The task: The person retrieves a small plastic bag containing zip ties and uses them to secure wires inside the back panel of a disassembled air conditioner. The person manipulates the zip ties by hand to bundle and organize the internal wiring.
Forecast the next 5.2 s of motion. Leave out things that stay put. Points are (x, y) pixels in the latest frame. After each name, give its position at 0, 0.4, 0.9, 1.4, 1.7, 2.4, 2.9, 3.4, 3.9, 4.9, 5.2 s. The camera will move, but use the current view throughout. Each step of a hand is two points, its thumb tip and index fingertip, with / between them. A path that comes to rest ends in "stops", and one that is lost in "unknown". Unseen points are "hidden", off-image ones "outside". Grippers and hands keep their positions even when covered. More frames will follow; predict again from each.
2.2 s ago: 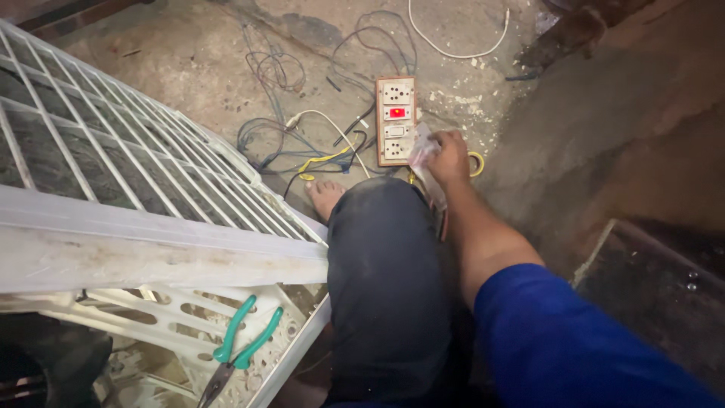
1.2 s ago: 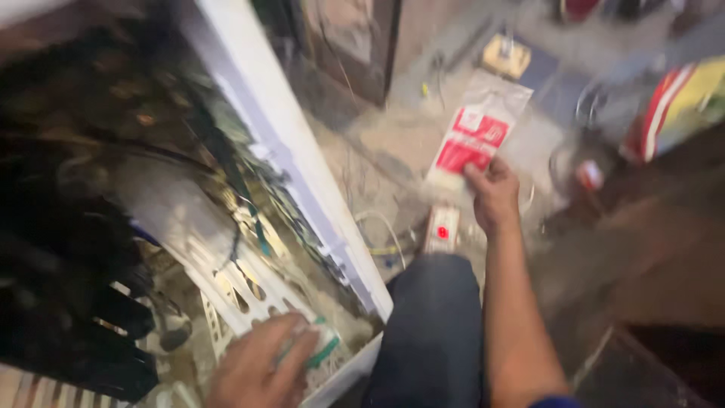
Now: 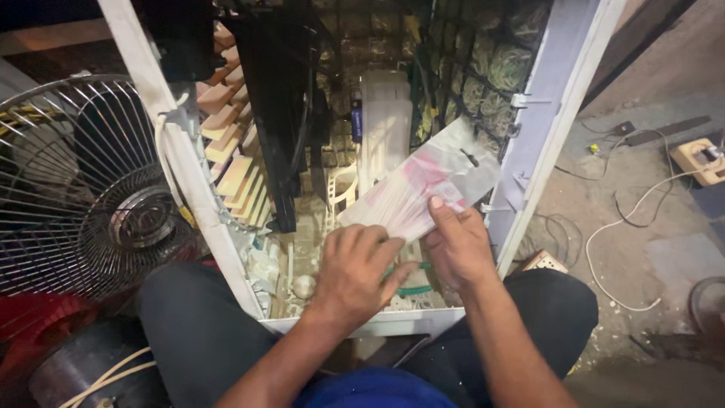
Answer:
clear plastic bag of zip ties with red label: (419, 188) (416, 180) (433, 174) (432, 176) (516, 173) hidden hidden (560, 241) stops
white zip tie: hidden hidden hidden hidden (356, 119) (344, 71) (385, 156) (374, 63) (384, 95) (375, 129) (368, 133)
left hand: (402, 256)/(397, 236) (390, 207)/(398, 187) (414, 204)/(408, 195) (414, 207)/(408, 200) (323, 126)/(320, 123) (297, 98)/(293, 98) (388, 163)/(372, 166) (314, 29)/(316, 7) (332, 126)/(347, 96) (341, 129)/(342, 122) (334, 131)/(336, 125)
right hand: (434, 198)/(414, 198) (427, 194)/(399, 187) (436, 197)/(398, 199) (427, 204)/(402, 212) (469, 208)/(456, 213) (557, 198)/(563, 191) (392, 151)/(377, 135) (376, 71)/(370, 67) (389, 99)/(380, 104) (377, 132)/(383, 133) (374, 140)/(385, 132)

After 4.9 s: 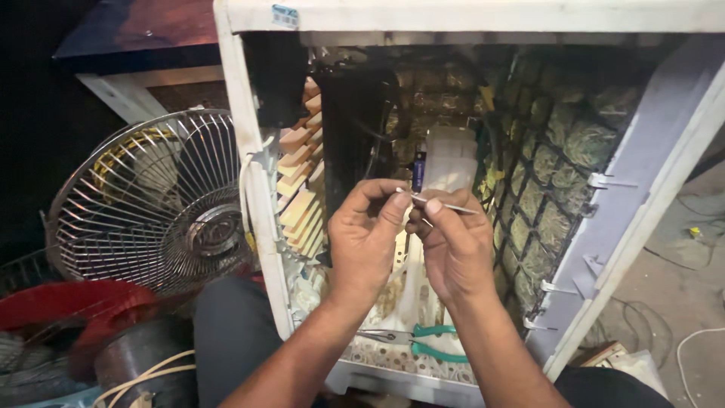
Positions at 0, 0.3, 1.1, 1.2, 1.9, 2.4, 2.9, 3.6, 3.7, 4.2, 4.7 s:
white zip tie: (435, 203) (427, 206) (435, 206) (438, 191) (425, 125) (427, 126) (427, 113) (411, 92) (405, 89) (402, 89) (416, 74)
bundle of electrical wires: (419, 62) (419, 62) (419, 62) (419, 62) (418, 58) (410, 51) (425, 51) (412, 84) (409, 82) (410, 76) (425, 71)
left hand: (401, 199)/(403, 191) (394, 198)/(397, 191) (420, 185)/(414, 185) (431, 175)/(429, 169) (399, 107)/(398, 93) (394, 89)/(396, 70) (397, 102)/(397, 84) (378, 90)/(378, 83) (380, 91)/(382, 83) (395, 103)/(417, 86) (399, 89)/(402, 94)
right hand: (437, 206)/(443, 207) (432, 215)/(445, 209) (437, 214)/(455, 215) (446, 211)/(458, 204) (433, 130)/(436, 124) (438, 133)/(438, 124) (431, 121)/(430, 111) (416, 104)/(418, 97) (414, 106)/(417, 98) (416, 98)/(417, 91) (420, 89)/(430, 82)

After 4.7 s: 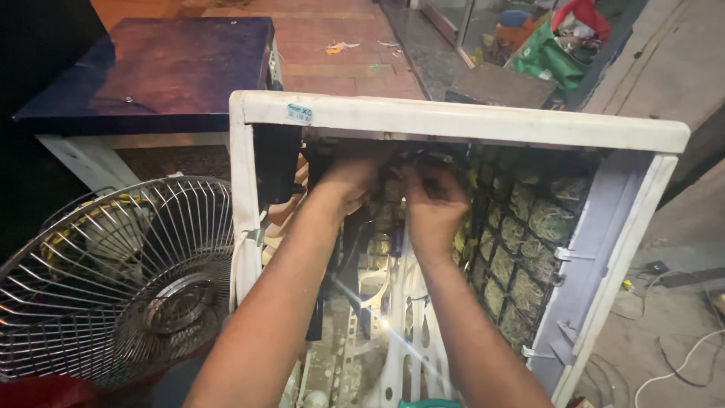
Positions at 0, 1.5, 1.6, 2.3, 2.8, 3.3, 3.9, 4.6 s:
white zip tie: (404, 159) hidden hidden (410, 188) (414, 192) (420, 196) hidden hidden
bundle of electrical wires: (408, 152) (421, 162) (423, 161) (425, 161) (426, 161) (423, 159) (438, 163) (434, 163)
left hand: (381, 163)/(383, 168) (389, 180)/(398, 165) (388, 182)/(400, 155) (398, 188)/(415, 168) (393, 186)/(389, 183) (388, 191)/(390, 187) (406, 185)/(403, 184) (434, 175)/(421, 169)
right hand: (409, 171)/(417, 165) (411, 191)/(420, 185) (408, 189)/(415, 183) (414, 192)/(422, 186) (421, 196)/(429, 190) (425, 204)/(427, 198) (438, 194)/(439, 195) (425, 179)/(411, 165)

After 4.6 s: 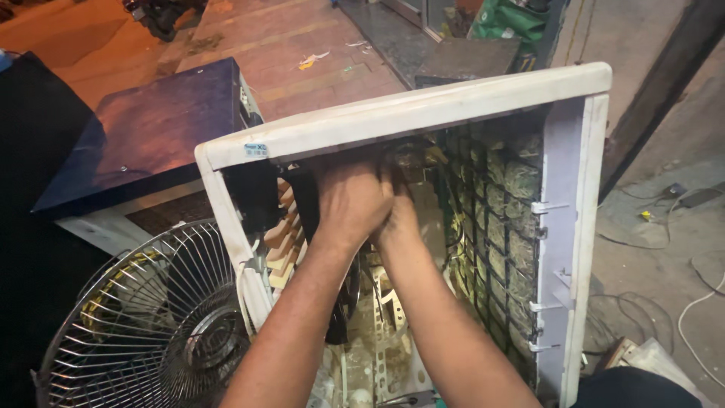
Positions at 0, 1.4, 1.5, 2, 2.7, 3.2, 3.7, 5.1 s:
left hand: (390, 163)/(380, 160) (390, 161)/(370, 149) (386, 161)/(371, 146) (386, 155)/(384, 144) (376, 162)/(376, 152) (376, 163)/(375, 150) (369, 160)/(370, 148) (364, 164)/(367, 152)
right hand: (394, 167)/(380, 157) (393, 171)/(374, 164) (390, 169)/(379, 160) (394, 171)/(396, 160) (390, 165)/(393, 156) (388, 165)/(394, 157) (385, 163)/(393, 158) (385, 173)/(386, 167)

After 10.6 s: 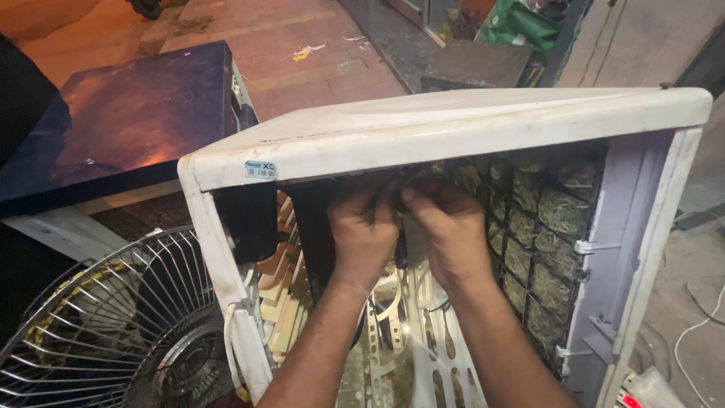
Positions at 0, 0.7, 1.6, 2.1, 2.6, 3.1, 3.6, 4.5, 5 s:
white zip tie: (402, 186) (399, 177) (399, 175) (399, 175) (395, 173) (394, 172) (401, 175) (409, 174) hidden
right hand: (412, 198)/(411, 189) (412, 191)/(408, 190) (412, 188)/(420, 187) (407, 186)/(413, 187) (403, 182)/(407, 183) (408, 180)/(407, 182) (417, 172)/(410, 174) (417, 182)/(421, 175) (410, 162)/(409, 156)

